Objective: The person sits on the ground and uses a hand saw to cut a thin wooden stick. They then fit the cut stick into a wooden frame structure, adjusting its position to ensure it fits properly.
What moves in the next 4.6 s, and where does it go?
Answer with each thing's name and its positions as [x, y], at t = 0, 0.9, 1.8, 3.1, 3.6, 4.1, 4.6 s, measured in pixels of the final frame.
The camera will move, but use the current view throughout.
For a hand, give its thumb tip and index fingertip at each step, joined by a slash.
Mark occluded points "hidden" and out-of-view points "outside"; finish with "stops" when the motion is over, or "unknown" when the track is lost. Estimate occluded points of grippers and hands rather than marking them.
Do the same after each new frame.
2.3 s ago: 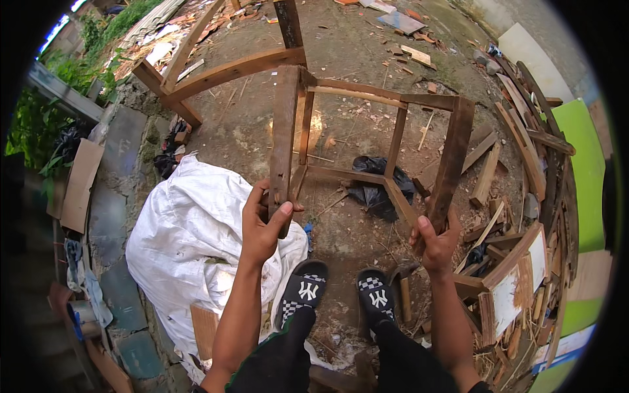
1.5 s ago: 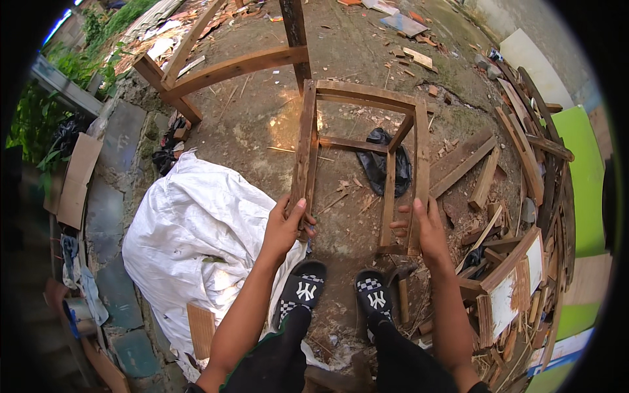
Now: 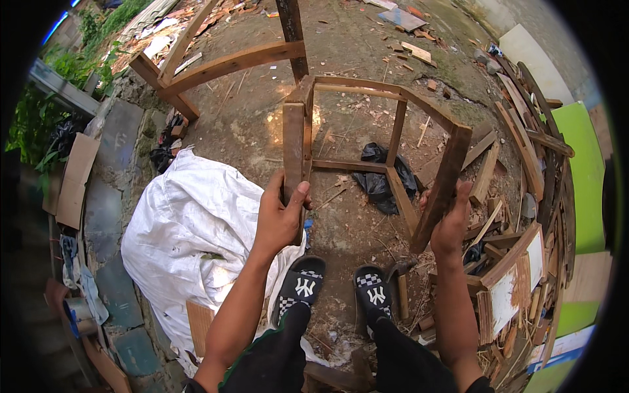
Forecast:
small wooden stool frame: [366, 152] [367, 169] [361, 155] stops
left hand: [308, 184]/[303, 179] [288, 186]/[286, 155] [243, 187]/[252, 165] [140, 371]/[138, 352] [152, 378]/[148, 349] unknown
right hand: [468, 182]/[437, 185] [443, 199]/[445, 169] [487, 201]/[480, 173] unknown

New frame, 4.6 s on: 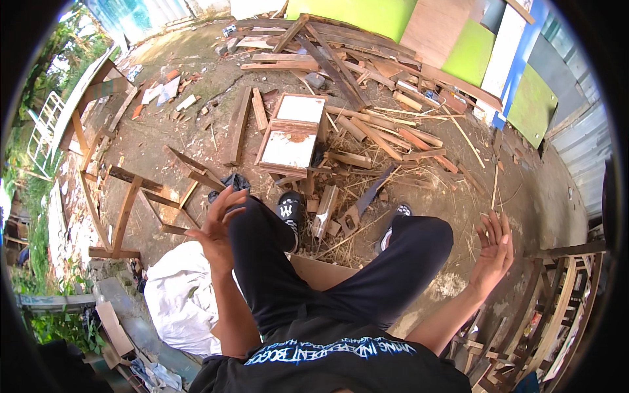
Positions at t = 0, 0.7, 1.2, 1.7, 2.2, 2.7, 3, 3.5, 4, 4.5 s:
small nails: hidden hidden hidden hidden hidden [384, 221] [390, 206] [384, 187] [388, 184] [394, 185]
left hand: [188, 232]/[229, 187] [338, 225]/[332, 218] [334, 229]/[330, 219] [333, 232]/[328, 226] [337, 233]/[332, 228] [350, 228]/[345, 222] [364, 203]/[361, 204] [382, 190]/[386, 183] [386, 182]/[390, 179] [392, 183]/[396, 180]
right hand: [506, 235]/[502, 214] [362, 238]/[365, 238] [381, 210]/[392, 201] [388, 209]/[393, 203] [383, 209]/[386, 207] [385, 215]/[383, 217] [390, 202]/[389, 201] [388, 185]/[385, 186] [393, 183]/[389, 183] [404, 191]/[406, 185]

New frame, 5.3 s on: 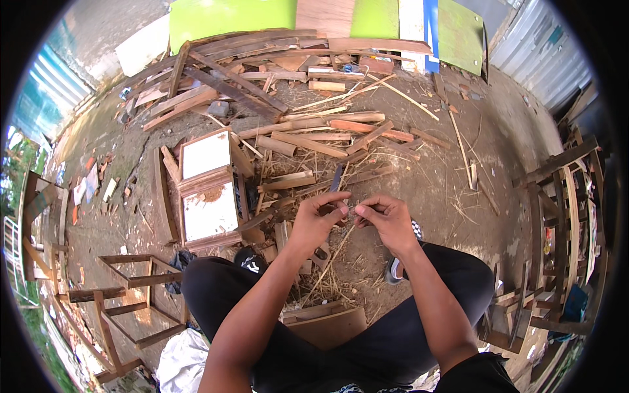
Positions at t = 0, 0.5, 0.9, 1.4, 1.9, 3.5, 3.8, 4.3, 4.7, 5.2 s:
wooden bench with white panels: [209, 187] [209, 187] [209, 187] [209, 187] [209, 187] [215, 189] [192, 189] [194, 194] [198, 198] [198, 186]
small nails: [351, 208] [348, 207] [328, 211] [265, 228] [202, 247] [139, 221] stops
left hand: [346, 208]/[349, 197] [343, 208]/[347, 198] [337, 211]/[337, 206] [278, 212]/[282, 207] [199, 256]/[199, 241] [213, 228]/[208, 228] [176, 226]/[171, 228] [174, 236]/[169, 236] [177, 242]/[174, 244] [174, 234]/[169, 229]
right hand: [359, 208]/[357, 205] [357, 205]/[352, 204] [341, 202]/[337, 204] [289, 197]/[288, 199] [211, 209]/[215, 212] [234, 194]/[238, 183] [206, 202]/[214, 186] [249, 197]/[250, 201] [246, 248]/[251, 234] [251, 236]/[256, 238]

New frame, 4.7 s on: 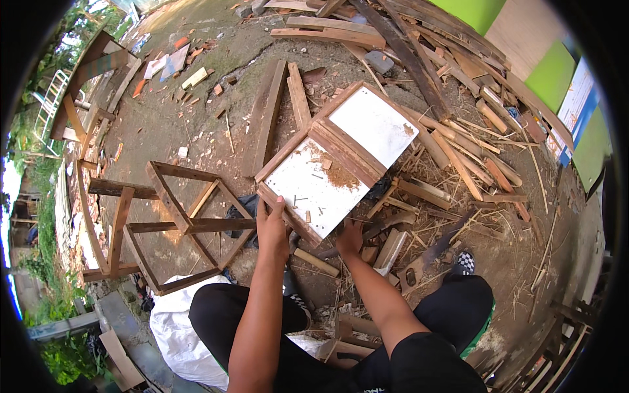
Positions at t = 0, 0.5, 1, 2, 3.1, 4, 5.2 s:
wooden bench with white panels: [339, 159] [354, 149] [337, 150] [362, 168] [348, 188] stops
flat bamboo strip: hidden hidden [359, 227] [466, 248] [199, 238] [174, 244] [127, 237]
machete with wooden handle: [374, 231] [374, 231] [374, 231] [374, 231] [374, 231] [376, 254] [394, 376]
left hand: [280, 198]/[270, 191] [287, 190]/[276, 174] [272, 182]/[264, 168] [316, 210]/[319, 202] [189, 234]/[204, 212] [172, 241]/[178, 210] [117, 234]/[130, 211]
right hand: [337, 226]/[349, 213] [345, 214]/[349, 217] [364, 252]/[362, 254] [516, 299]/[517, 309] [406, 232]/[409, 228] [396, 230]/[390, 215] [408, 231]/[415, 237]

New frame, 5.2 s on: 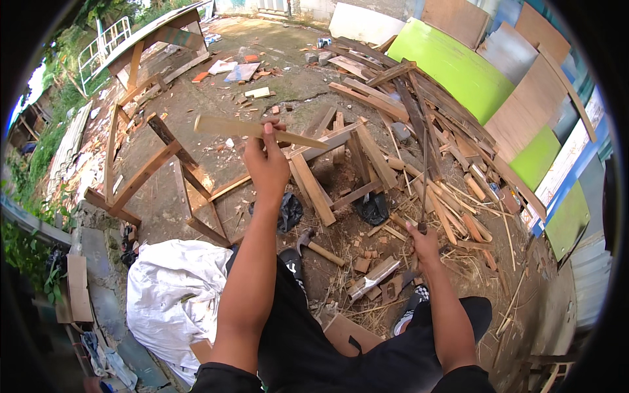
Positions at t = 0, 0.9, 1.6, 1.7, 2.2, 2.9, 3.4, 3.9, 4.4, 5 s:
wooden bench with white panels: [339, 169] [337, 167] [371, 196] [378, 199] [372, 188] [372, 188] [374, 188] [378, 206] [378, 247] [366, 244]
flat bamboo strip: [265, 133] [227, 120] [293, 123] [310, 130] [315, 166] [319, 195] [309, 213] [313, 227] [317, 245] [307, 221]
machete with wooden handle: [425, 192] [337, 136] [395, 227] [398, 235] [430, 218] [427, 238] [396, 208] [407, 224] [414, 264] [413, 258]
left hand: [268, 124]/[278, 122] [235, 110]/[245, 112] [299, 113]/[307, 115] [318, 124]/[323, 126] [331, 144]/[334, 158] [289, 127]/[303, 139] [335, 174]/[327, 178] [334, 201]/[326, 211] [335, 231]/[325, 243] [315, 211]/[309, 208]
right hand: [406, 223]/[409, 231] [322, 146]/[327, 156] [388, 218]/[392, 227] [390, 223]/[395, 231] [414, 250]/[414, 246] [410, 236]/[408, 244] [379, 202]/[379, 211] [390, 225]/[392, 231] [390, 271]/[392, 277] [395, 268]/[394, 268]

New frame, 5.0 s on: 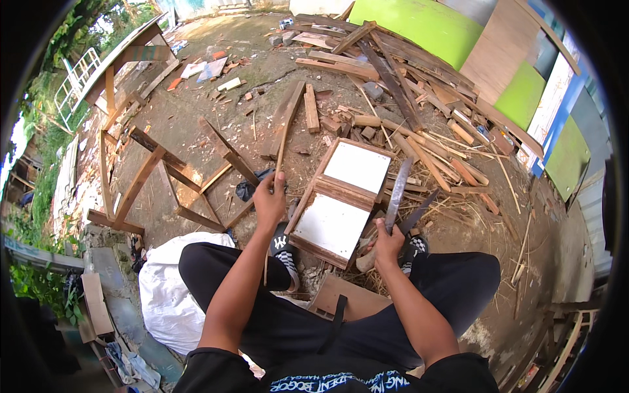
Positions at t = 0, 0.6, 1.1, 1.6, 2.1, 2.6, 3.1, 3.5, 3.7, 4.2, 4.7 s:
flat bamboo strip: [277, 187] [236, 181] [249, 224] [259, 240] [260, 236] [256, 231] [258, 237] [251, 232] [254, 239] stops
machete with wooden handle: [393, 206] [369, 214] [330, 238] [330, 243] [349, 239] [348, 239] [348, 239] [333, 238] [322, 241] [343, 241] [351, 239]
left hand: [282, 176]/[279, 175] [233, 199]/[276, 194] [205, 240]/[256, 222] [202, 267]/[250, 244] [203, 262]/[250, 240] [203, 255]/[252, 237] [208, 264]/[259, 240] [201, 254]/[252, 236] [207, 265]/[258, 243] [211, 265]/[262, 242] [215, 265]/[266, 240]
right hand: [379, 220]/[378, 221] [374, 249]/[369, 239] [351, 275]/[348, 253] [350, 282]/[346, 260] [357, 284]/[355, 264] [361, 282]/[359, 264] [357, 277]/[355, 260] [353, 280]/[350, 261] [351, 283]/[347, 261] [358, 281]/[357, 264] [361, 278]/[360, 260]

